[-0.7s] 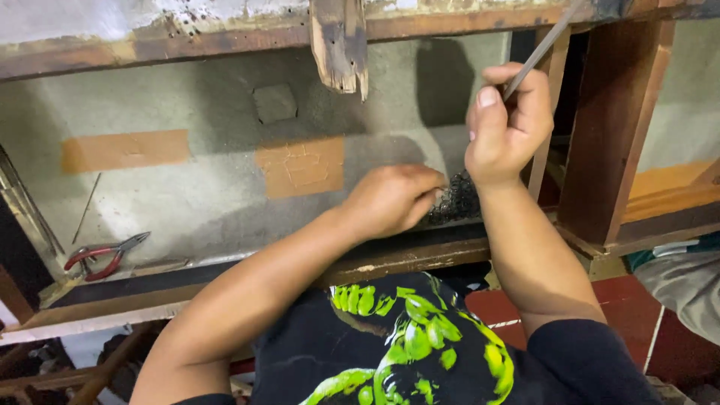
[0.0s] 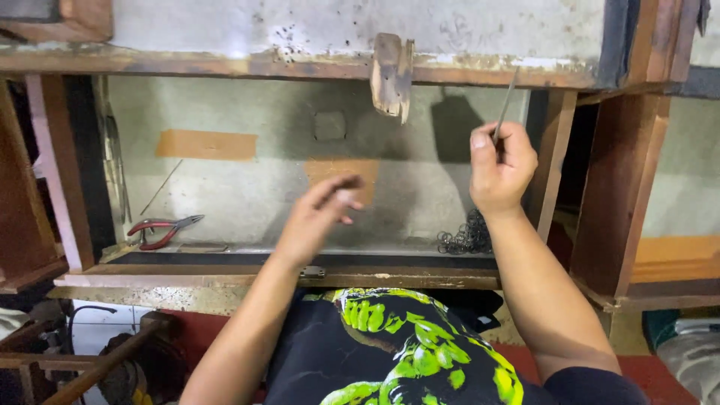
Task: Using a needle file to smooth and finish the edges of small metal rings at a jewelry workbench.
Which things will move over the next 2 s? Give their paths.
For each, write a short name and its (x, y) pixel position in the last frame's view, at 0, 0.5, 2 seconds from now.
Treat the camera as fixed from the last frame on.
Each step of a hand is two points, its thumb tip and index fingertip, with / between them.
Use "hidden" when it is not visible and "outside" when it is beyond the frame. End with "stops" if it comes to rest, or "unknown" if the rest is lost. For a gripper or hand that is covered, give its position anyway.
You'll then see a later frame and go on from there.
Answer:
needle file with red handle: (502, 118) (447, 192) (448, 257)
left hand: (348, 194)/(354, 176) (240, 175)/(280, 149) (247, 196)/(278, 192)
right hand: (481, 131)/(477, 133) (449, 220)/(456, 188) (666, 180)/(628, 132)

